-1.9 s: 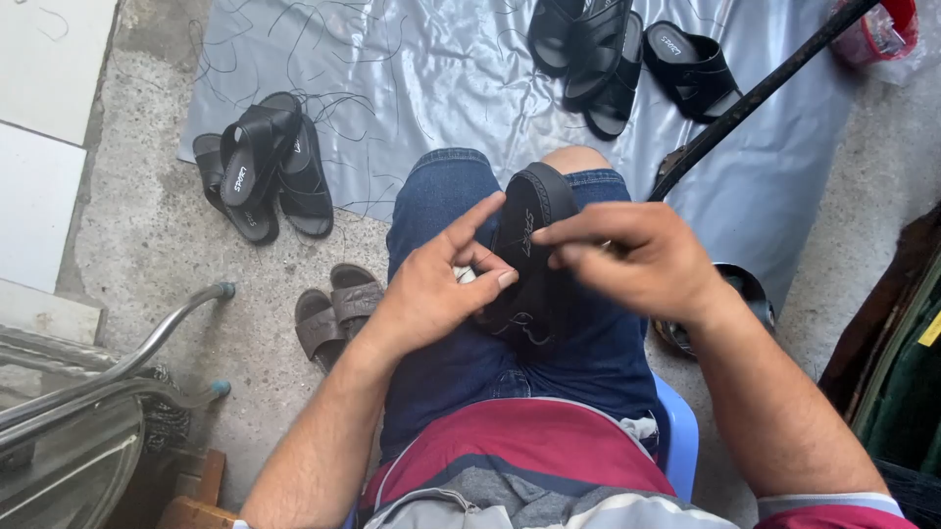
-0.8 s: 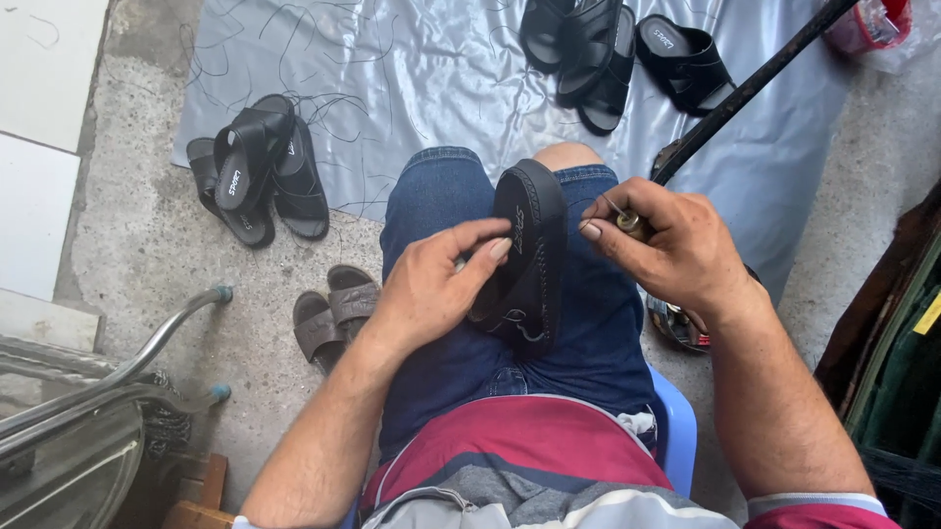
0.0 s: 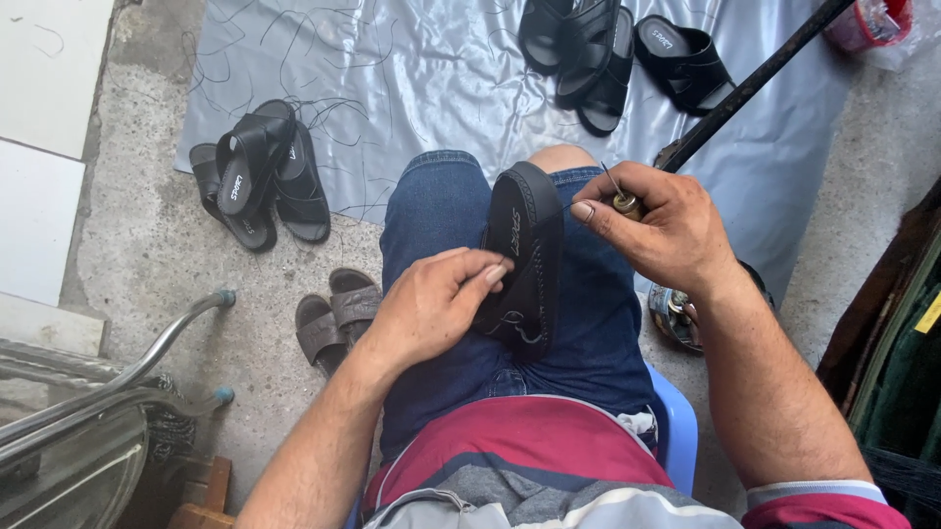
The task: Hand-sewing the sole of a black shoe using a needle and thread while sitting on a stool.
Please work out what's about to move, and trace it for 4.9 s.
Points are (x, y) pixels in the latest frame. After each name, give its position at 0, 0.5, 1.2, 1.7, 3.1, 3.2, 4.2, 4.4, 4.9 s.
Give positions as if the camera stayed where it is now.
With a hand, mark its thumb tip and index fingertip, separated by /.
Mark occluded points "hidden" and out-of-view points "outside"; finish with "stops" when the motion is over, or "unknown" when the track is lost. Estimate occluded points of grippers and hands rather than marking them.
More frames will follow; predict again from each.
black SPORT slide sandal: (523, 260) (523, 260) (523, 282) (509, 257) (523, 227) (524, 228) (520, 244) (520, 244) (531, 245)
brass-collared sewing awl: (626, 204) (620, 213) (567, 232) (561, 226) (573, 215) (574, 216) (563, 224) (561, 223) hidden
black sewing thread: (562, 215) (556, 223) hidden hidden (533, 232) (534, 232) (509, 244) (525, 228) hidden
left hand: (496, 267)/(509, 267) (519, 276)/(507, 226) (511, 253)/(523, 258) (455, 254)/(454, 224) (544, 240)/(535, 227) (544, 241)/(534, 228) (481, 263)/(481, 269) (519, 239)/(528, 230) (509, 223)/(521, 167)
right hand: (580, 206)/(587, 201) (575, 225)/(570, 218) (529, 264)/(526, 239) (585, 237)/(537, 221) (585, 218)/(552, 209) (589, 219)/(553, 210) (579, 232)/(550, 213) (576, 236)/(544, 217) (575, 237)/(547, 208)

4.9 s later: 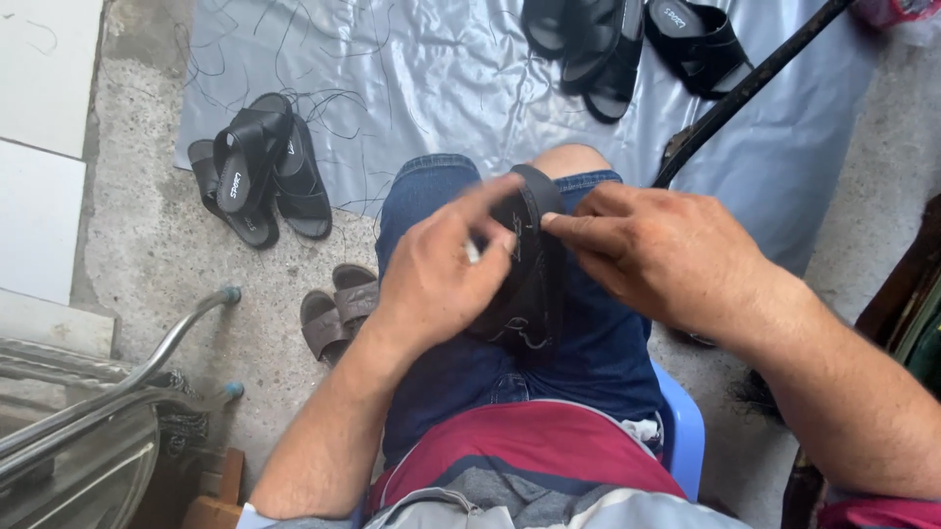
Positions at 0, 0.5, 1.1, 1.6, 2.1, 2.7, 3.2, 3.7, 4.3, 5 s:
black SPORT slide sandal: (529, 262) (530, 270) (528, 276) (516, 282) (516, 282) (516, 282) (525, 272) (526, 280) (633, 298) (506, 201)
brass-collared sewing awl: hidden hidden (631, 223) (547, 272) (864, 135) (619, 209) (623, 204) (644, 189) (869, 203) (575, 337)
black sewing thread: hidden hidden (568, 231) (472, 269) (626, 188) (555, 224) (492, 233) (491, 292) (488, 433) hidden
left hand: (505, 240)/(519, 178) (529, 235)/(547, 196) (516, 275)/(500, 194) (489, 287)/(472, 194) (478, 249)/(494, 229) (484, 300)/(509, 309) (511, 251)/(510, 221) (515, 274)/(509, 221) (533, 443)/(557, 429) (413, 378)/(399, 314)
right hand: (576, 252)/(547, 221) (652, 250)/(593, 208) (582, 229)/(581, 228) (517, 270)/(508, 263) outside/(897, 70) (572, 212)/(576, 210) (571, 219)/(573, 213) (601, 187)/(594, 161) (809, 183)/(828, 106) (524, 324)/(547, 317)

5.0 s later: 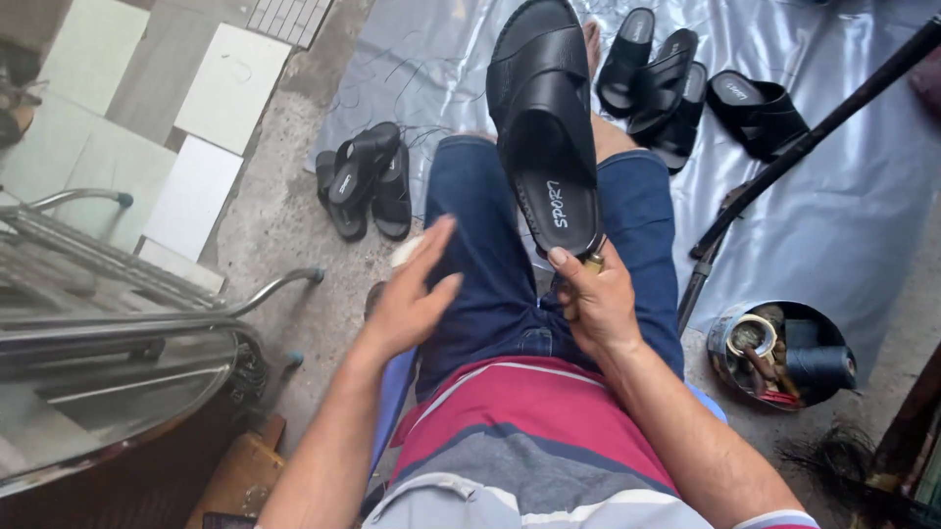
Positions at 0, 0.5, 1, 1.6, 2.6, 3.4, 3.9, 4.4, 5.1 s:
black SPORT slide sandal: (544, 125) (516, 153) (500, 149) (566, 239) (497, 263) stops
brass-collared sewing awl: (591, 266) (570, 292) (566, 285) hidden (558, 277) (569, 277) (566, 280) stops
left hand: (454, 280)/(453, 223) (517, 279)/(502, 220) (513, 285)/(486, 218) (395, 381)/(416, 371) outside outside outside outside outside
right hand: (550, 247)/(570, 249) (526, 277)/(550, 275) (527, 275)/(547, 267) (634, 284)/(642, 289) (528, 279)/(537, 279) (544, 287)/(553, 276) (542, 291)/(551, 279) stops

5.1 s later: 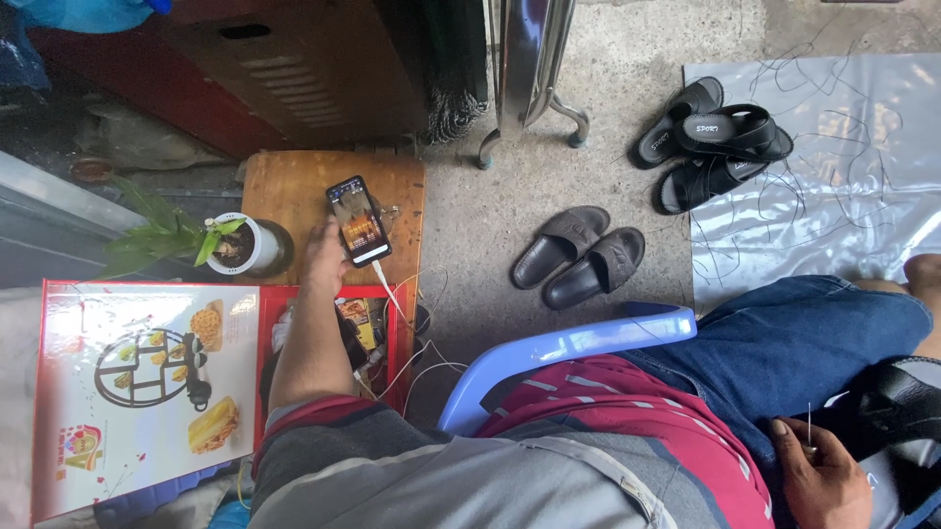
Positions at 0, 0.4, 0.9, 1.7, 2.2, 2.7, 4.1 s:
brass-collared sewing awl: (810, 450) (809, 449) (807, 448) (748, 319) (720, 322) (720, 324) (726, 350)
black smartphone: (357, 220) (358, 218) (356, 214) (581, 249) (624, 273) (622, 276) (363, 206)
left hand: (330, 218)/(333, 225) (336, 201)/(323, 215) (401, 226)/(317, 225) (553, 283)/(578, 212) (593, 287)/(630, 239) (594, 295)/(633, 239) (408, 217)/(342, 223)
right hand: (777, 427)/(784, 425) (776, 427)/(782, 426) (776, 426)/(779, 426) (719, 286)/(701, 258) (690, 295)/(673, 288) (689, 294)/(674, 293) (707, 307)/(683, 303)

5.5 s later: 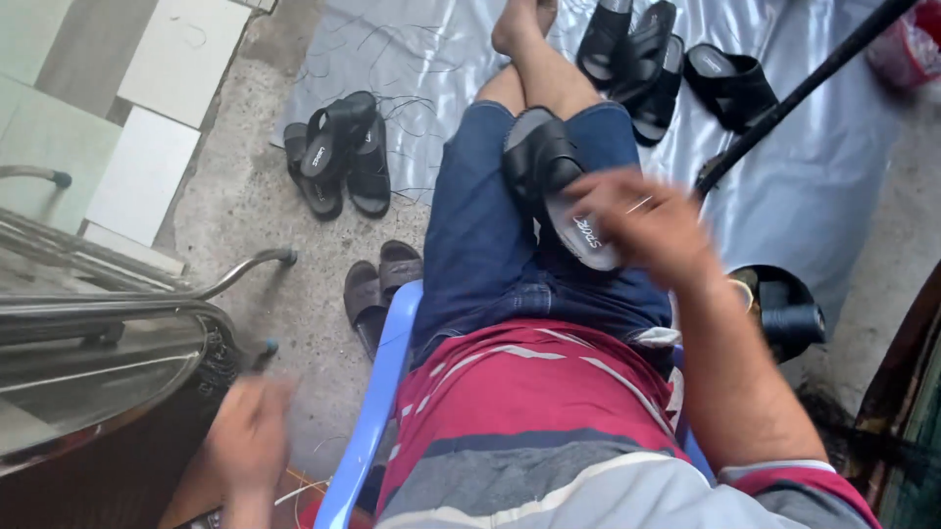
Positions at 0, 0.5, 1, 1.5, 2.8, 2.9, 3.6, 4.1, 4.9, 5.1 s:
black SPORT slide sandal: (556, 184) (570, 179) (572, 172) (572, 206) (575, 179) (577, 179) (575, 133) (577, 132) (588, 126) (587, 115)
brass-collared sewing awl: (641, 207) (659, 258) (663, 213) (627, 94) (607, 78) (619, 77) (629, 103) (643, 109) hidden hidden
left hand: (278, 383)/(290, 393) (577, 272)/(553, 253) (599, 257)/(593, 271) (324, 267)/(347, 271) (589, 147)/(575, 129) (590, 146)/(576, 128) (583, 137)/(575, 115) (587, 138)/(577, 113) (601, 136)/(599, 121) (608, 137)/(604, 119)
right hand: (586, 212)/(572, 188) (622, 251)/(634, 241) (616, 211)/(645, 159) (582, 98)/(603, 105) (572, 62)/(580, 75) (579, 62)/(579, 60) (633, 115)/(597, 98) (639, 124)/(602, 105) (650, 132)/(619, 115) (650, 131)/(625, 118)

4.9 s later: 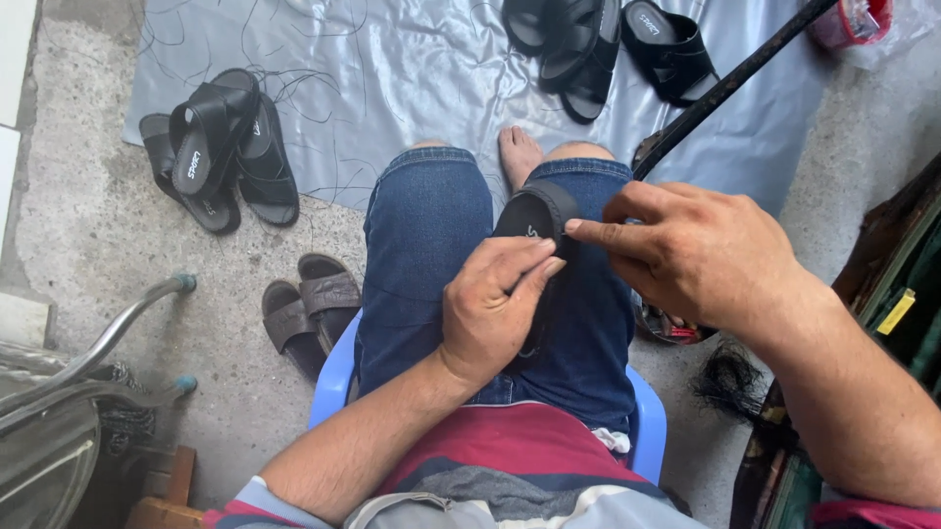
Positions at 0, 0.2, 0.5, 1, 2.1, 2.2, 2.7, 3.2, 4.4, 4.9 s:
black SPORT slide sandal: (538, 250) (538, 237) (535, 236) (535, 238) (544, 276) (544, 278) (532, 282) (533, 281) (523, 282) (523, 282)
brass-collared sewing awl: hidden hidden hidden hidden hidden hidden hidden (645, 232) (751, 162) (630, 238)
black sewing thread: hidden hidden hidden hidden (547, 238) (554, 236) (586, 226) (576, 228) (630, 218) (500, 278)
left hand: (554, 264)/(551, 248) (562, 262)/(558, 246) (557, 261)/(552, 246) (559, 262)/(554, 247) (538, 258)/(543, 229) (529, 264)/(567, 232) (539, 244)/(563, 218) (529, 269)/(525, 203) (479, 251)/(495, 233) (484, 287)/(499, 281)
right hand: (609, 249)/(573, 226) (608, 248)/(579, 226) (604, 240)/(569, 228) (599, 242)/(568, 228) (587, 258)/(567, 231) (587, 260)/(559, 235) (634, 256)/(602, 210) (595, 235)/(593, 226) (756, 101)/(784, 142) (586, 230)/(586, 219)

